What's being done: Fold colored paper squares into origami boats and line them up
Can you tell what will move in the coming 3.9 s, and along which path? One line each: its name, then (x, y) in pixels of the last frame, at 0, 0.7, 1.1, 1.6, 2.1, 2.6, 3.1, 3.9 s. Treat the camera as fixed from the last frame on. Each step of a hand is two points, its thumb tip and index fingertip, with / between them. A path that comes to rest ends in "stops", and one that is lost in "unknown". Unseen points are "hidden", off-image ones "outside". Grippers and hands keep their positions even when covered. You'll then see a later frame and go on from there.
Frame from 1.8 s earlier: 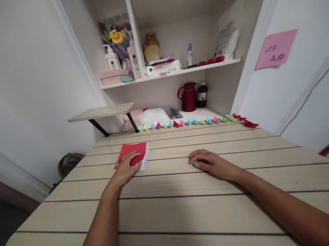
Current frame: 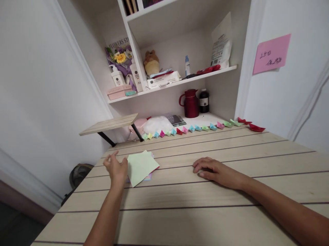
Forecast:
light green paper square: (142, 167) (142, 162) (142, 163) (141, 161) (138, 159) (221, 188) (223, 188) (214, 192)
left hand: (123, 158)/(119, 151) (153, 173)/(149, 162) (150, 168)/(146, 160) (149, 166)/(147, 161) (131, 164)/(132, 164) (232, 222)/(226, 205) (209, 197)/(215, 183) (207, 205)/(210, 188)
right hand: (200, 175)/(196, 175) (200, 174)/(195, 174) (200, 175)/(196, 174) (200, 175)/(195, 174) (200, 175)/(195, 174) (214, 147)/(210, 141) (211, 155)/(208, 155) (208, 173)/(213, 172)

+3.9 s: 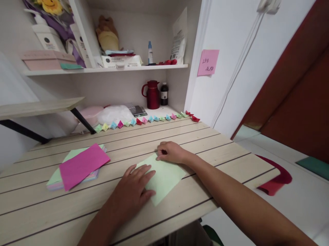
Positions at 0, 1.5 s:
light green paper square: (160, 176) (164, 199)
left hand: (151, 190)/(156, 174) (149, 209)/(149, 204)
right hand: (157, 160)/(161, 158) (156, 161)/(157, 164)

